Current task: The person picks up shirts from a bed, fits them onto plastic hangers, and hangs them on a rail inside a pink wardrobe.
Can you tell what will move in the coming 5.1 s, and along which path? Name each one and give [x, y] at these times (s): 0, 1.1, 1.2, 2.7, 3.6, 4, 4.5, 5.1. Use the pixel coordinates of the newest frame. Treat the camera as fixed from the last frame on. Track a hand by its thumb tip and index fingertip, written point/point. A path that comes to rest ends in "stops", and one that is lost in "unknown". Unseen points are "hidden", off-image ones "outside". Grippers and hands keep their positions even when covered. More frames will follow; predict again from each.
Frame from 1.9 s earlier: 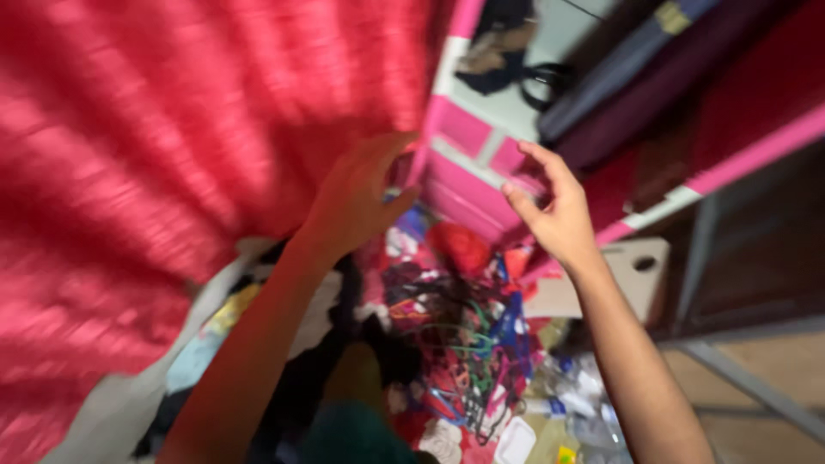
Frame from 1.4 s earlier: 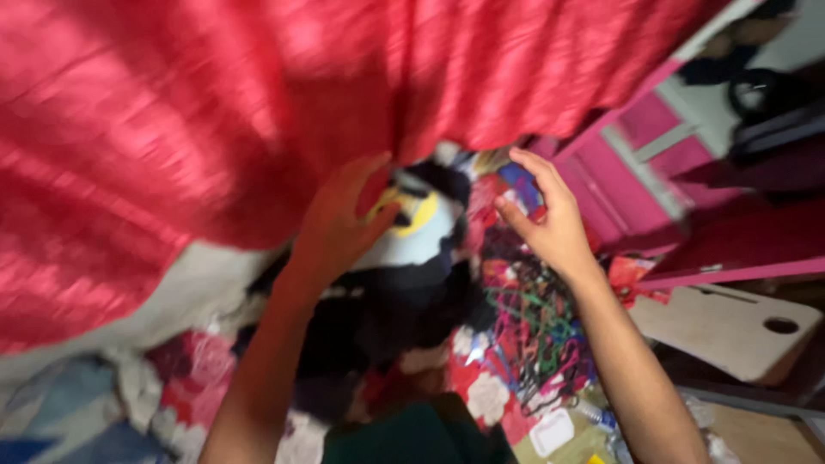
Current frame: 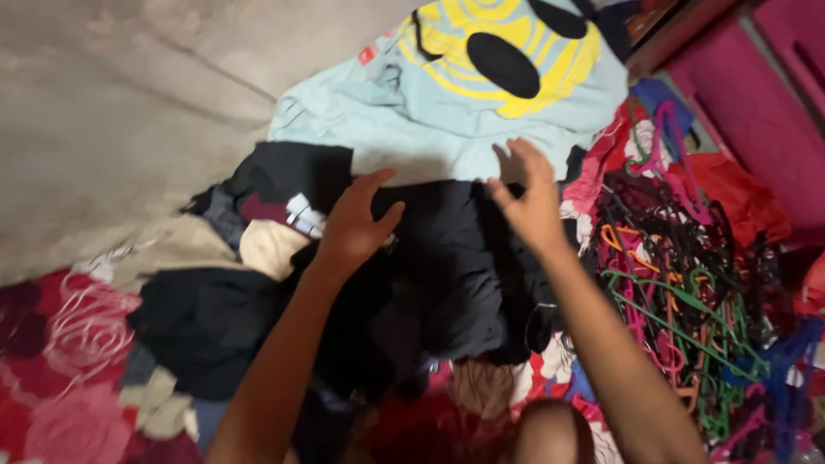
light blue T-shirt with yellow smiley print: [458, 97] [477, 106] [480, 113] [641, 167] [729, 383] [693, 342] [651, 339] [702, 303]
left hand: [399, 208]/[389, 172] [453, 202]/[455, 154] [459, 191]/[460, 170] [746, 187]/[817, 136] [809, 332]/outside [799, 278]/[806, 271] [655, 310]/[682, 276] [672, 258]/[725, 248]
right hand: [491, 180]/[512, 142] [498, 188]/[510, 164] [498, 194]/[501, 186] outside [817, 322]/outside [749, 330]/[759, 312] [699, 302]/[706, 289] [754, 322]/[781, 305]

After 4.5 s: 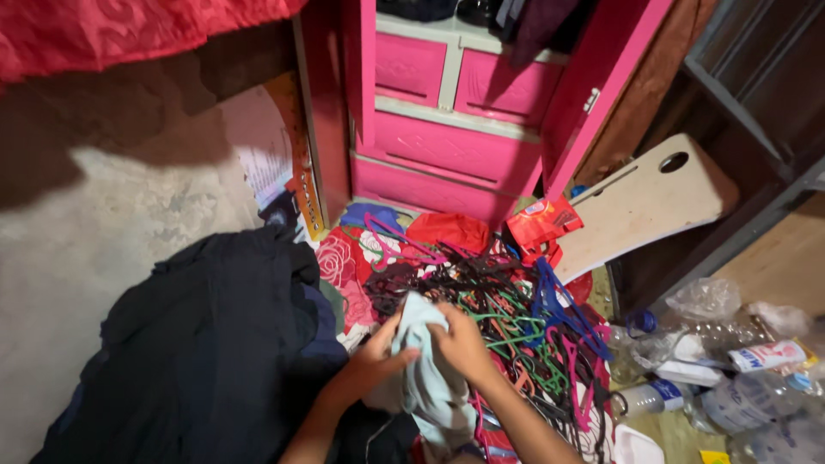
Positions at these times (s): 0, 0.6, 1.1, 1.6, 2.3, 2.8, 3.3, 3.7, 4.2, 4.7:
light blue T-shirt with yellow smiley print: [428, 374] [425, 327] [445, 355] [434, 337] [443, 234] [440, 326] [437, 264] [453, 361] [450, 320] [450, 342]
left hand: [411, 356]/[409, 316] [381, 321]/[396, 293] [381, 317]/[394, 302] [373, 318]/[388, 314] [385, 208]/[398, 183] [375, 301]/[391, 293] [380, 277]/[387, 258] [423, 305]/[412, 295] [405, 263]/[409, 250] [452, 324]/[445, 298]
right hand: [428, 324]/[426, 312] [460, 307]/[462, 285] [477, 294]/[468, 282] [494, 320]/[476, 302] [522, 200]/[525, 176] [500, 292]/[485, 284] [507, 262]/[517, 236] [475, 305]/[469, 300] [499, 318]/[499, 309] [487, 275]/[491, 268]

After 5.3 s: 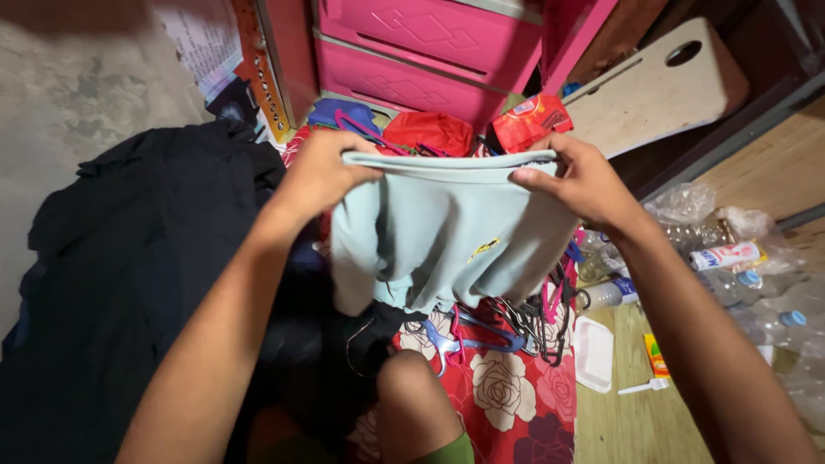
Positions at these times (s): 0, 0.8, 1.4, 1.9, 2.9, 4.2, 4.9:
light blue T-shirt with yellow smiley print: [445, 232] [479, 259] [463, 297] [452, 293] [452, 293] [448, 297] [447, 302]
green plastic hanger: [488, 260] [488, 260] [488, 260] [534, 184] [576, 233] [621, 294] [623, 300]
left hand: [378, 174]/[379, 160] [440, 217]/[433, 216] [458, 282]/[451, 280] [445, 233]/[442, 224] [489, 276]/[495, 260] [494, 317]/[493, 309] [519, 322]/[506, 313]
right hand: [521, 178]/[527, 166] [550, 253]/[553, 247] [502, 316]/[503, 315] [508, 246]/[508, 241] [528, 254]/[537, 260] [541, 296]/[546, 282] [528, 281]/[546, 249]

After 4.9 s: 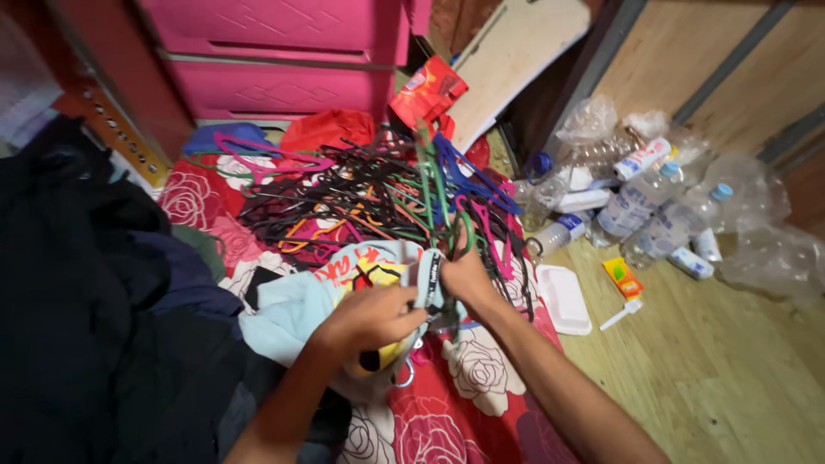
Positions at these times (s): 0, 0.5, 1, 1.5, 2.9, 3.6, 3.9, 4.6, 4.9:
light blue T-shirt with yellow smiley print: [348, 309] [358, 299] [360, 265] [336, 240] [380, 291] [381, 277] [383, 265] [357, 175] [332, 92]
green plastic hanger: [441, 232] [394, 171] [391, 71] [352, 157] [401, 249] [382, 220] [386, 200] [338, 21] outside
left hand: [425, 305]/[413, 300] [368, 191]/[380, 198] [341, 140]/[344, 150] [296, 116]/[309, 125] [323, 202]/[303, 209] [339, 236]/[343, 216] [329, 217]/[333, 193] [265, 53]/[235, 22] outside
right hand: [436, 257]/[443, 217] [401, 188]/[398, 178] [414, 68]/[407, 101] [367, 167]/[369, 185] [405, 272]/[405, 261] [402, 247]/[406, 219] [452, 224]/[456, 211] [467, 74]/[453, 58] outside

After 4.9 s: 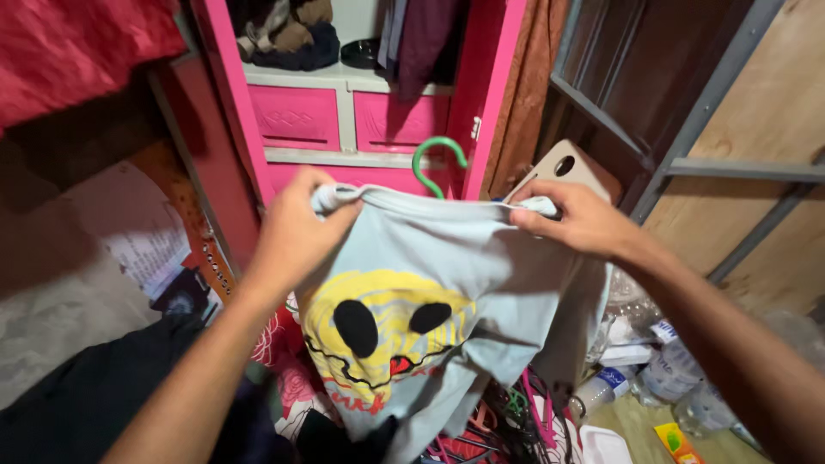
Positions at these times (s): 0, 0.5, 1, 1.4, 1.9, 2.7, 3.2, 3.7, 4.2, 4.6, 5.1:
light blue T-shirt with yellow smiley print: [432, 309] [420, 310] [442, 319] [448, 314] [449, 304] [414, 367] [373, 377] [423, 330] [395, 276] outside [382, 155]
green plastic hanger: [436, 191] [419, 197] [464, 178] [449, 197] [444, 180] [387, 271] [380, 270] [412, 240] [421, 179] outside [375, 4]
left hand: [360, 204]/[335, 188] [409, 211]/[366, 165] [389, 311]/[373, 293] [437, 281]/[415, 254] [389, 266]/[361, 240] [396, 257]/[392, 223] [379, 285]/[415, 265] [345, 314]/[332, 293] [294, 219]/[294, 203] outside [155, 75]/[184, 77]
right hand: [522, 222]/[520, 212] [481, 246]/[466, 247] [491, 222]/[472, 227] [468, 241]/[452, 243] [472, 235]/[454, 239] [432, 225]/[424, 207] [461, 251]/[462, 221] [531, 234]/[519, 228] [549, 190]/[529, 182] outside outside

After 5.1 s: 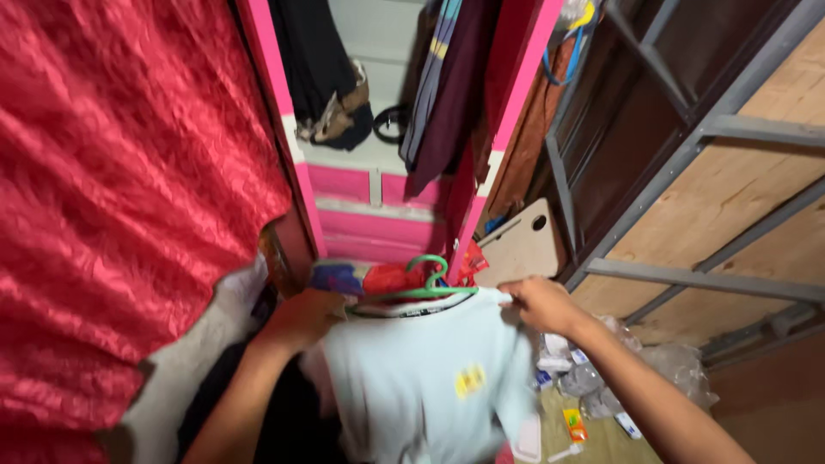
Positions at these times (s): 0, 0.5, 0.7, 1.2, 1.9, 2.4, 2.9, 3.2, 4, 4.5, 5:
light blue T-shirt with yellow smiley print: [425, 374] [420, 318] [447, 270] [480, 227] [454, 94] [459, 10] outside outside [427, 17] stops
green plastic hanger: [425, 291] [439, 245] [468, 205] [491, 129] outside outside outside outside hidden hidden hidden
left hand: [339, 319]/[345, 312] [355, 264]/[356, 251] [355, 244]/[355, 222] [381, 192]/[381, 172] [434, 42]/[434, 13] outside outside outside [373, 38]/[362, 5] [315, 184]/[286, 151] [217, 359]/[155, 341]
right hand: [512, 304]/[506, 298] [518, 277]/[509, 268] [538, 257]/[534, 258] [529, 189]/[526, 184] [497, 38]/[499, 28] outside outside outside outside [388, 134]/[386, 100] [280, 262]/[259, 223]

